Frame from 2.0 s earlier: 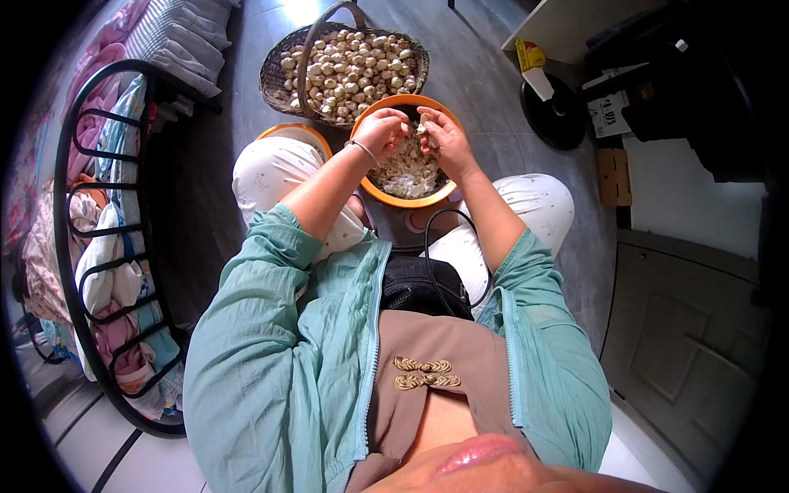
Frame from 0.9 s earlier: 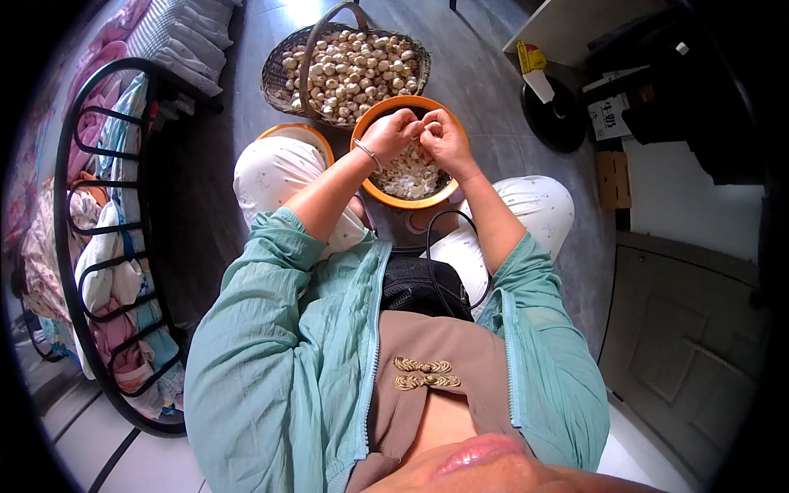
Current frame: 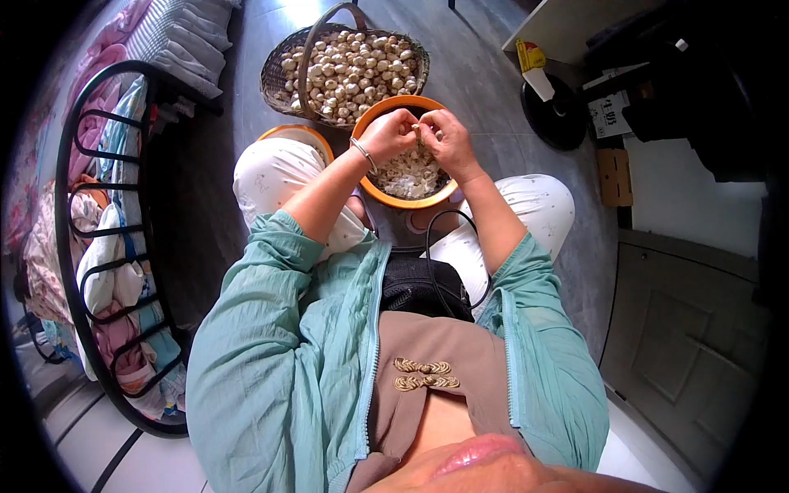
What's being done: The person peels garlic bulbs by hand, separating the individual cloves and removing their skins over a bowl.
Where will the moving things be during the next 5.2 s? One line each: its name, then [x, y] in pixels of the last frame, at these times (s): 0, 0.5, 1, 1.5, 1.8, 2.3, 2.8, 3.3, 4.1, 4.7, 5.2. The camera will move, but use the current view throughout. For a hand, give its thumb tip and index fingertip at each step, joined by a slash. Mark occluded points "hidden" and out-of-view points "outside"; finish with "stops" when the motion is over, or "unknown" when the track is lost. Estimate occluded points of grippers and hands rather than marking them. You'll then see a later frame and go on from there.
left hand: [419, 132]/[415, 126] [420, 131]/[413, 125] [422, 136]/[417, 129] [416, 132]/[410, 123] [418, 137]/[413, 126] [415, 126]/[410, 123] [419, 141]/[411, 133] [411, 117]/[408, 118] [416, 122]/[413, 126] [411, 120]/[411, 124] [409, 116]/[408, 124]
right hand: [424, 122]/[426, 119] [424, 122]/[423, 124] [426, 122]/[425, 123] [418, 123]/[421, 122] [422, 124]/[424, 126] [418, 118]/[415, 124] [416, 127]/[416, 138] [423, 119]/[417, 121] [414, 125]/[417, 130] [416, 127]/[415, 129] [420, 124]/[421, 126]

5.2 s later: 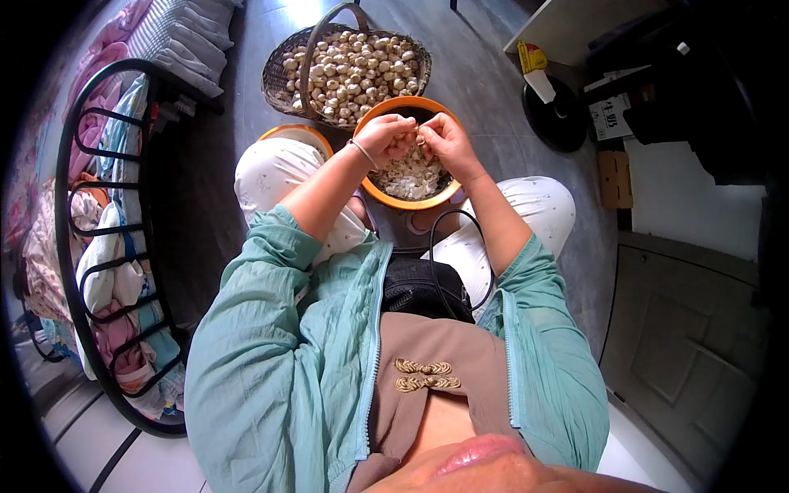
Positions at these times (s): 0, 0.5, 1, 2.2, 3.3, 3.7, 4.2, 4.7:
garlic cloves: [413, 131] [412, 126] [416, 127] [428, 124] [424, 122] [420, 122] stops
right hand: [422, 125]/[424, 127] [423, 121]/[425, 123] [427, 120]/[423, 120] [437, 114]/[424, 111] [426, 120]/[422, 110] [423, 121]/[420, 112] [421, 128]/[421, 117] [417, 133]/[416, 121]

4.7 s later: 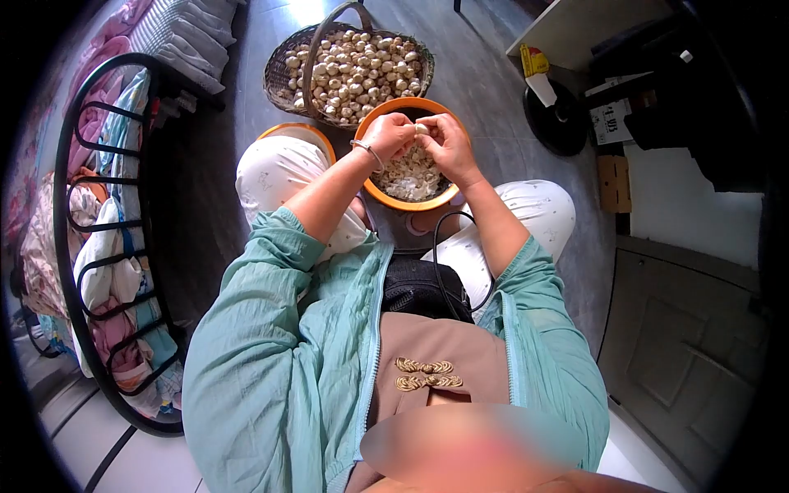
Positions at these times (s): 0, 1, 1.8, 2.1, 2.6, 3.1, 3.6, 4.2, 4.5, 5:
left hand: [418, 126]/[416, 132] [414, 113]/[417, 117] [419, 125]/[415, 127] [424, 123]/[421, 131] [425, 126]/[422, 135] [416, 117]/[421, 125] [412, 115]/[416, 124] [411, 114]/[415, 123] stops
right hand: [420, 134]/[420, 122] [432, 119]/[429, 115] [420, 132]/[418, 122] [423, 128]/[424, 120] [424, 135]/[429, 127] [440, 115]/[430, 117] [439, 115]/[427, 116] [447, 111]/[432, 114] stops

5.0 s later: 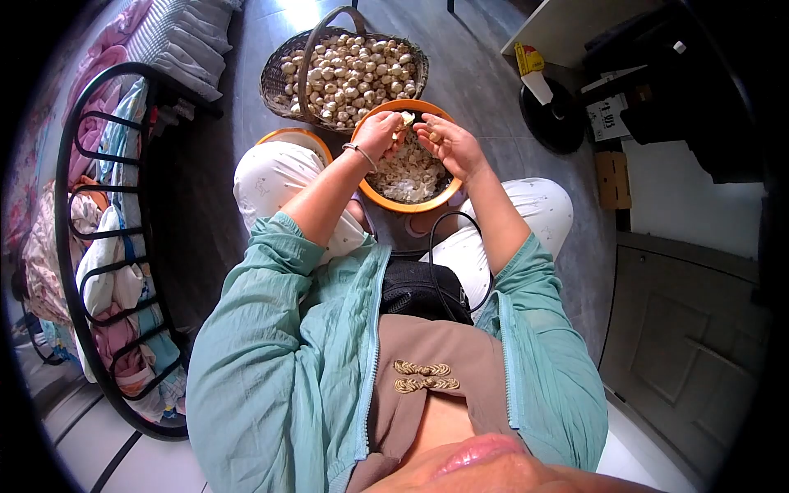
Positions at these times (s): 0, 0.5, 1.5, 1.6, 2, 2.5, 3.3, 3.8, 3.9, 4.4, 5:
garlic cloves: [406, 121] [410, 123] [417, 131] [417, 133] [420, 130] [414, 132] [414, 127] [417, 124] [417, 124] [413, 132] [405, 141]
left hand: [400, 112]/[405, 122] [404, 114]/[408, 123] [415, 117]/[422, 139] [416, 118]/[422, 141] [418, 118]/[423, 140] [409, 112]/[423, 131] [407, 111]/[412, 133] [416, 117]/[418, 128] [417, 118]/[418, 127] [415, 115]/[418, 129] [406, 112]/[415, 129]
right hand: [440, 114]/[423, 113] [426, 126]/[415, 121] [421, 124]/[422, 131] [423, 124]/[423, 130] [433, 119]/[425, 127] [420, 132]/[422, 130] [420, 127]/[420, 119] [418, 125]/[416, 115] [418, 125]/[414, 116] [418, 127]/[414, 115] [436, 114]/[426, 122]

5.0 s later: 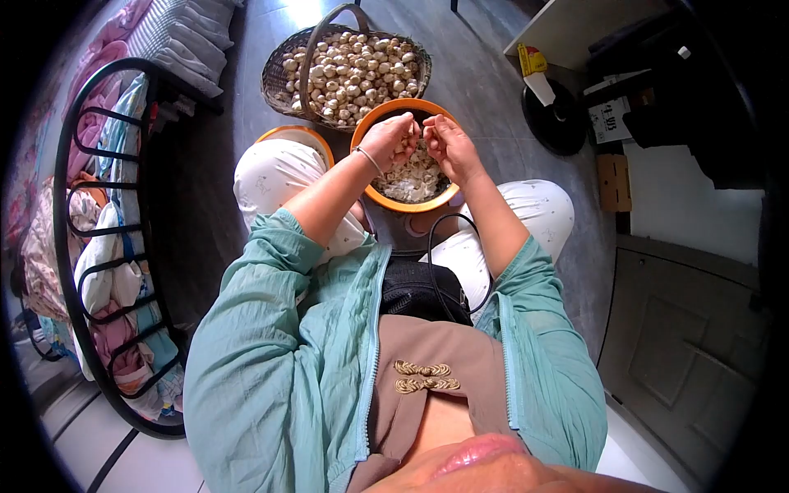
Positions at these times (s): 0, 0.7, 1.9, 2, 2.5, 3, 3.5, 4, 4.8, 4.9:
whole white garlic bulb: hidden hidden hidden hidden hidden hidden hidden [361, 67] [419, 130] [419, 130]
left hand: [409, 111]/[417, 129] [415, 121]/[424, 137] [228, 145]/[243, 142] [242, 128]/[254, 129] [350, 98]/[345, 98] [347, 78]/[331, 56] [341, 79]/[340, 68] [366, 70]/[357, 62] [418, 138]/[414, 127] [416, 134]/[414, 126]
right hand: [439, 114]/[429, 122] [460, 107]/[450, 119] [437, 113]/[427, 119] [434, 114]/[423, 119] [413, 146]/[413, 137] [415, 144]/[414, 134] [414, 145]/[412, 137] [419, 136]/[417, 130] [415, 133]/[412, 118] [417, 130]/[414, 120]

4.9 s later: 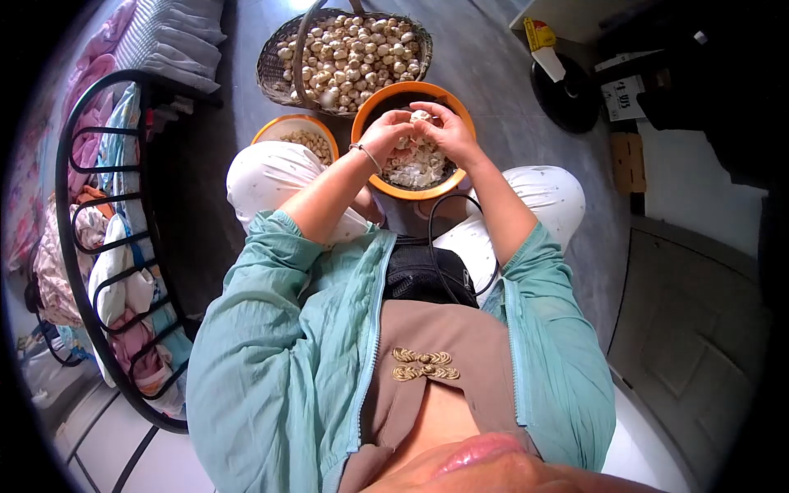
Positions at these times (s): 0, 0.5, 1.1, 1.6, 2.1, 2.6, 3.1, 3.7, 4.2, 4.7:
left hand: [416, 122]/[414, 113] [419, 114]/[421, 120] [416, 104]/[422, 122] [402, 98]/[414, 118] [407, 98]/[413, 120] [407, 111]/[403, 119] [418, 103]/[420, 120] [404, 100]/[413, 124] [406, 103]/[406, 122] [417, 105]/[417, 117]
right hand: [416, 118]/[412, 107] [431, 105]/[415, 104] [414, 124]/[413, 108] [415, 120]/[412, 100] [414, 122]/[409, 99] [421, 115]/[421, 97] [415, 121]/[415, 102] [414, 124]/[413, 105] [417, 121]/[415, 100] [410, 125]/[415, 110]

